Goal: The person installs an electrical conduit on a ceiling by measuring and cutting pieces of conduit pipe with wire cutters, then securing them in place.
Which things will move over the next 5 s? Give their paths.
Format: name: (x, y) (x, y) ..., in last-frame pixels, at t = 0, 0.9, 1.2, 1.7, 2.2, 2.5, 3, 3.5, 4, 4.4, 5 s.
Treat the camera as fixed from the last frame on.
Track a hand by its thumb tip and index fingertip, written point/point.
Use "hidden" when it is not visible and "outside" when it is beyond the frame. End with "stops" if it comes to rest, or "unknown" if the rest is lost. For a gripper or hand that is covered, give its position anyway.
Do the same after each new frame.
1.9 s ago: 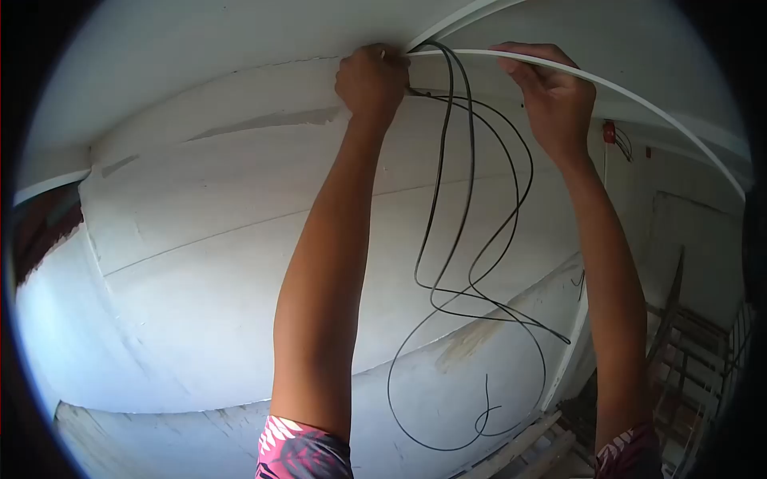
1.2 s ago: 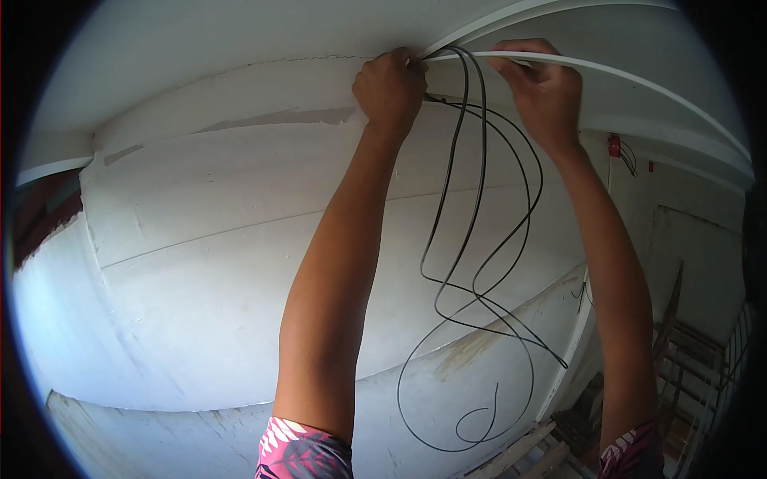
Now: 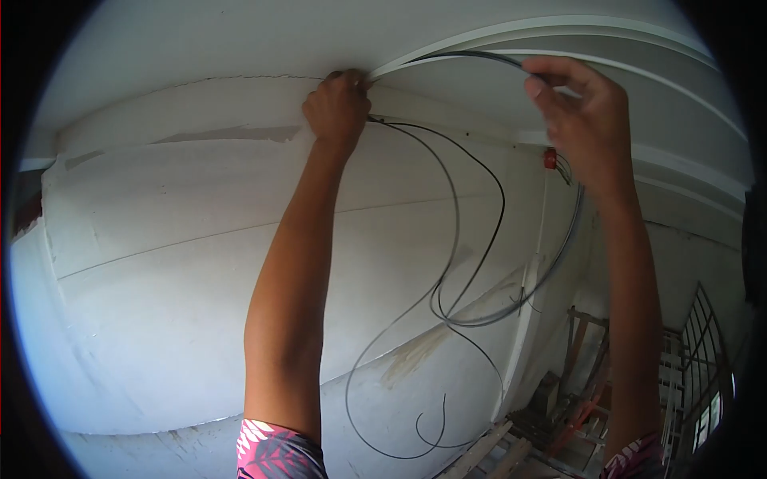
long white conduit cover strip: (563, 55) (559, 47) (542, 47) (539, 39) (516, 38) (513, 38) (505, 39) (495, 41) (485, 43) (486, 37) (554, 34)
pair of black electrical wires: (491, 56) (526, 41) (509, 34) (513, 33) (572, 23) (569, 26) (564, 26) (571, 29) (689, 178) (683, 175) (562, 33)
left hand: (366, 82)/(359, 81) (361, 83)/(356, 83) (361, 83)/(357, 83) (366, 82)/(356, 83) (364, 84)/(356, 85) (364, 84)/(356, 85) (368, 90)/(359, 88) (382, 57)/(401, 66) (384, 65)/(398, 70) (386, 64)/(393, 72) (386, 63)/(388, 68)
right hand: (528, 84)/(529, 65) (593, 73)/(588, 54) (600, 60)/(570, 36) (596, 47)/(614, 51) (557, 36)/(562, 30) (555, 38)/(561, 30) (546, 30)/(554, 26) (552, 42)/(540, 25) (548, 37)/(539, 25) (547, 37)/(540, 28) (659, 49)/(636, 22)

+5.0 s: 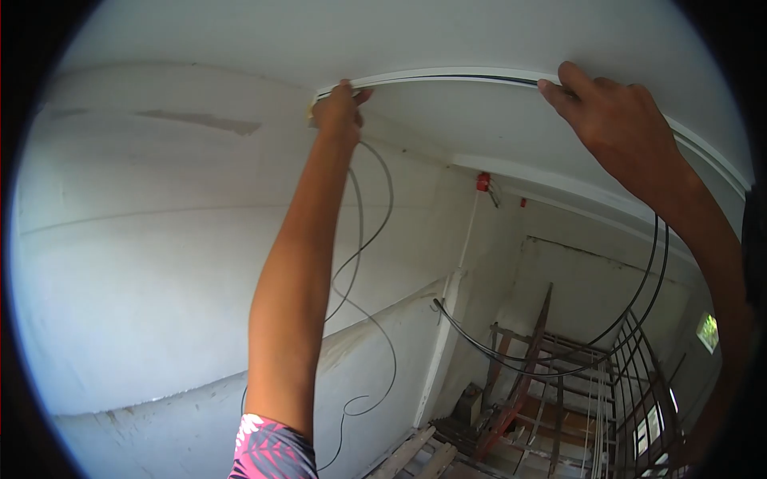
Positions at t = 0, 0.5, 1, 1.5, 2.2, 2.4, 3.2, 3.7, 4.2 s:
long white conduit cover strip: (491, 81) (587, 100) (622, 108) (616, 110) (613, 101) (611, 99) (603, 101) (601, 99) (590, 96)
pair of black electrical wires: (503, 79) (613, 103) (648, 116) (639, 108) (620, 98) (370, 240) stops
left hand: (347, 81)/(347, 85) (339, 82)/(342, 86) (335, 85)/(338, 86) (332, 87)/(337, 84) (331, 84)/(337, 86) (329, 85)/(336, 86) (340, 80)/(344, 85) stops
right hand: (578, 103)/(562, 81) (729, 179)/(719, 156) unknown

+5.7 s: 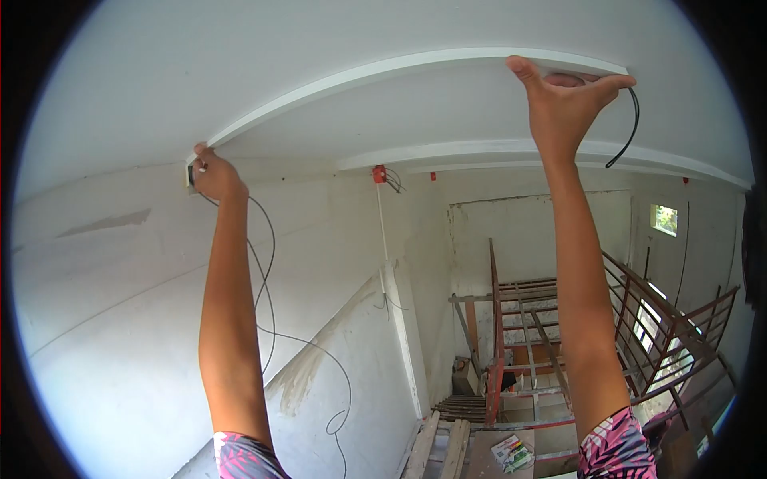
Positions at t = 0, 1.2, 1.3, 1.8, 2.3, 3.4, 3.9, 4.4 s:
long white conduit cover strip: (389, 69) (357, 77) (359, 75) (360, 75) (358, 77) (385, 74) (408, 67) (413, 66)
short white conduit cover piece: (201, 168) (191, 187) (195, 188) hidden hidden (305, 123) (356, 113) (424, 106)
left hand: (197, 145)/(211, 147) (192, 159)/(194, 157) (196, 162)/(199, 161) (190, 159)/(202, 155) (191, 159)/(200, 157) (323, 84)/(329, 104) (375, 71)/(386, 98) (440, 65)/(449, 84)
right hand: (499, 62)/(623, 81) (528, 65)/(555, 71) (527, 65)/(554, 72) (525, 67)/(556, 73) (522, 63)/(556, 70) (501, 60)/(621, 84) stops

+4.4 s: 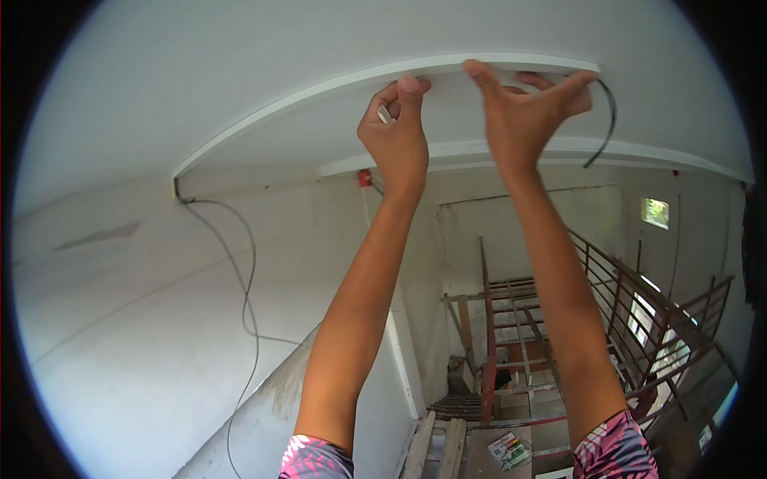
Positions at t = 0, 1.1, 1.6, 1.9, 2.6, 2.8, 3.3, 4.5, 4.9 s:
long white conduit cover strip: (383, 73) (191, 155) stops
pair of black electrical wires: (248, 291) (248, 291) (248, 291) (248, 291) (249, 292) (248, 293) (244, 297) (209, 195) (198, 199)
short white conduit cover piece: (385, 115) (302, 136) (168, 183) hidden hidden hidden hidden (179, 200) (179, 197)
left hand: (397, 73)/(409, 91) (316, 102)/(316, 101) (173, 184)/(164, 181) (173, 180)/(172, 174) (175, 176)/(170, 174) (176, 176)/(171, 173) (176, 178)/(171, 174) (191, 204)/(183, 199) (189, 204)/(181, 196)
right hand: (454, 68)/(594, 79) (535, 87)/(537, 83) (411, 79)/(420, 71) (290, 139)/(299, 129) (184, 174)/(189, 169) (186, 173)/(190, 169) (197, 182)/(206, 182) (229, 193)/(239, 194) (203, 207)/(208, 200)

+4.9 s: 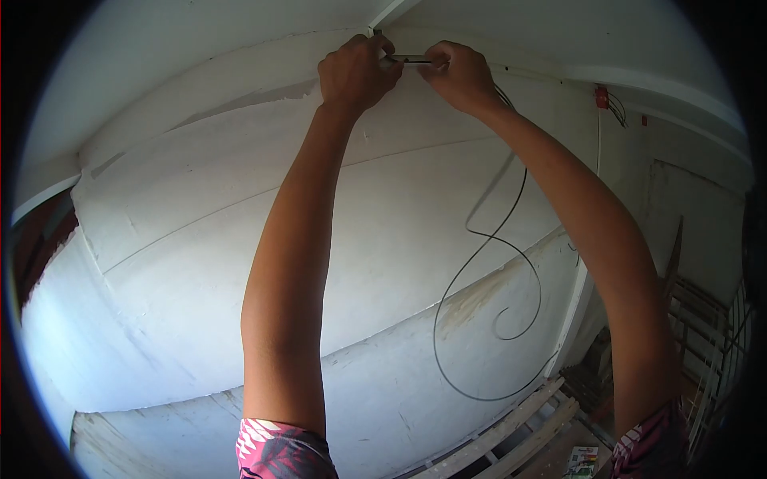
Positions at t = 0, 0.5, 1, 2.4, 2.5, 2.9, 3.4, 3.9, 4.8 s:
pair of black electrical wires: (412, 59) (486, 81) (506, 193) (512, 185) (512, 185) (503, 186) stops
short white conduit cover piece: (382, 54) (375, 38) (389, 51) (384, 44) (380, 47) (385, 47) (378, 39) (380, 45) (383, 56)
left hand: (399, 64)/(385, 53) (378, 71)/(373, 24) (375, 68)/(361, 23) (368, 63)/(364, 36) (378, 67)/(376, 43) (386, 68)/(375, 49) (378, 58)/(368, 55) (366, 62)/(367, 55) (370, 63)/(376, 45)
right hand: (421, 69)/(428, 63) (374, 49)/(372, 55) (401, 36)/(392, 41) (384, 40)/(384, 43) (384, 40)/(384, 41) (395, 46)/(392, 44) (377, 38)/(395, 45) (364, 34)/(385, 33) (382, 51)/(386, 45)

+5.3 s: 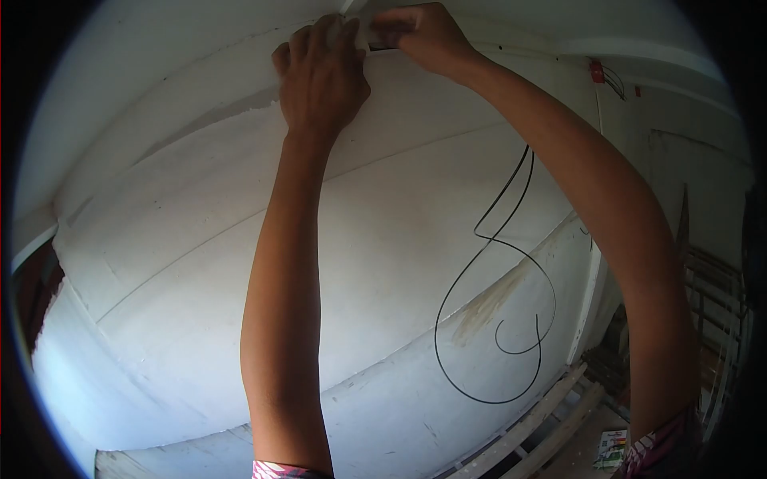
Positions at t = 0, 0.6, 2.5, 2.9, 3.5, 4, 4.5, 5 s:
short white conduit cover piece: (362, 34) (352, 29) hidden hidden hidden outside outside outside
left hand: (357, 52)/(356, 19) (356, 52)/(336, 17) unknown
right hand: (389, 28)/(380, 25) (366, 38)/(369, 24) unknown

